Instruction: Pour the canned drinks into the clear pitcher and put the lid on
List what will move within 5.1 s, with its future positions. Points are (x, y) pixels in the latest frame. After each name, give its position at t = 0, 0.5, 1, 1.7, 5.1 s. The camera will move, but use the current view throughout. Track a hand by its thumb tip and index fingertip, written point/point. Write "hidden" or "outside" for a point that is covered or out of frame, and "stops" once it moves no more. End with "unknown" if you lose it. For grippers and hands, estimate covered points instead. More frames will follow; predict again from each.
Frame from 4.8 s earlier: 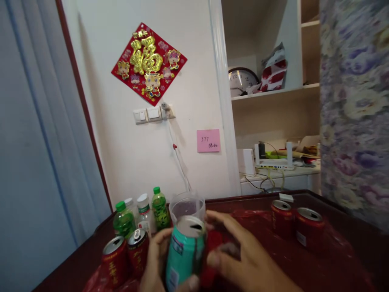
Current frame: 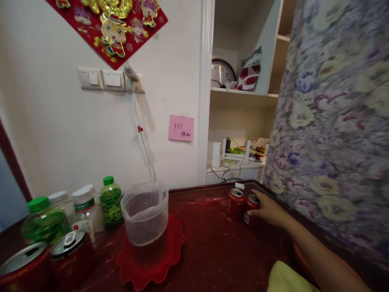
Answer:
red can with gold lettering: (252, 211) (226, 255) (88, 222) (127, 186) outside
left hand: (164, 224)/(160, 202) (161, 278)/(170, 244) (86, 236)/(91, 211) (127, 178)/(120, 175) unknown
right hand: (252, 210)/(249, 192) (225, 261)/(214, 211) (170, 221)/(176, 185) (202, 192)/(202, 177) (232, 200)/(237, 186)

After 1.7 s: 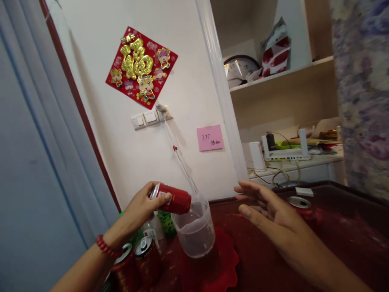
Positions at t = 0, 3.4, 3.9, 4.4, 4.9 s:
red can with gold lettering: (172, 200) (126, 281) stops
red can with gold lettering: (301, 210) (301, 217) (269, 266) (207, 230) (167, 208)
right hand: (241, 203)/(239, 185) (293, 211)/(297, 191) (268, 261)/(255, 211) (208, 247)/(209, 197) (245, 199)/(242, 182)

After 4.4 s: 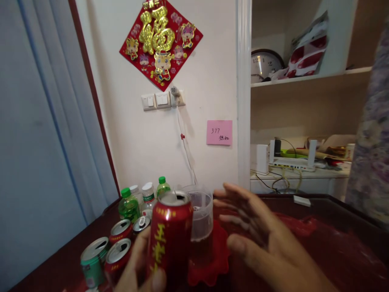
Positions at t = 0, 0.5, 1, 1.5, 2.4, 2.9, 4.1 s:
red can with gold lettering: (212, 220) (172, 192) (178, 181) (181, 172) (183, 170) (185, 172) (179, 195)
right hand: (227, 235)/(222, 188) (264, 195)/(256, 179) (268, 192)/(260, 177) stops

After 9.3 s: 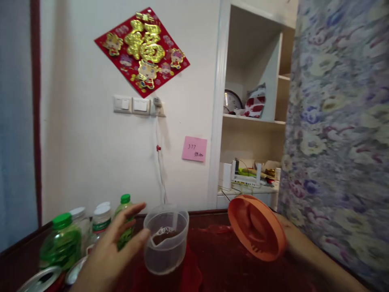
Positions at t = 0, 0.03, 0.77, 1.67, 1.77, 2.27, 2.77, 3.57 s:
clear plastic pitcher: (166, 241) (166, 241) (162, 247) (169, 245) (170, 244) (164, 246) stops
orange pitcher lid: (256, 227) (251, 226) (180, 212) (174, 203) (176, 207) (169, 216) (167, 222) (166, 224)
left hand: (147, 226)/(139, 208) (152, 230)/(142, 206) (169, 273)/(157, 212) (186, 279)/(142, 229) (184, 273)/(141, 229) (177, 269)/(156, 217) (178, 270)/(156, 216) (178, 265)/(157, 215)
right hand: (250, 221)/(241, 213) (245, 221)/(237, 212) (178, 206)/(175, 209) (174, 201)/(167, 203) (175, 203)/(169, 206) (170, 213)/(161, 219) (168, 221)/(161, 230) (177, 212)/(172, 207)

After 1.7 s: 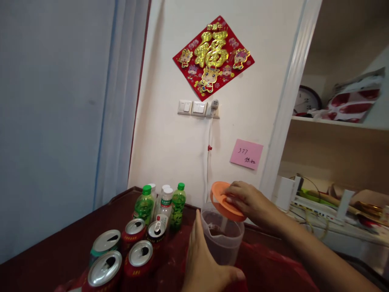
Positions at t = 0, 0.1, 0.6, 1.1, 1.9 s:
orange pitcher lid: (228, 201) (229, 205) (222, 211) (220, 216) (220, 218)
left hand: (238, 278)/(195, 213) (235, 272)/(195, 213) (232, 265)/(210, 207) (234, 266)/(211, 207) (235, 261)/(210, 206)
right hand: (228, 199)/(221, 199) (229, 201)/(222, 202) (223, 208)/(214, 211) (221, 215)/(214, 221) (233, 210)/(224, 204)

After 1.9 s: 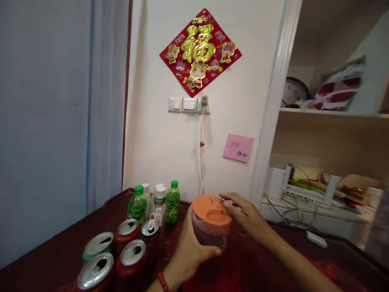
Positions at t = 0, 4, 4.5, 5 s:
red can with gold lettering: (96, 277) (209, 246) (210, 251) (214, 252)
clear plastic pitcher: (211, 230) (292, 257) (290, 260) (268, 239)
orange pitcher lid: (211, 212) (293, 234) (290, 238) (263, 220)
left hand: (225, 252)/(202, 201) (212, 255)/(203, 226) (217, 269)/(208, 231) (217, 273)/(211, 232)
right hand: (223, 204)/(216, 198) (308, 219)/(294, 221) (304, 229)/(297, 233) (290, 207)/(287, 216)

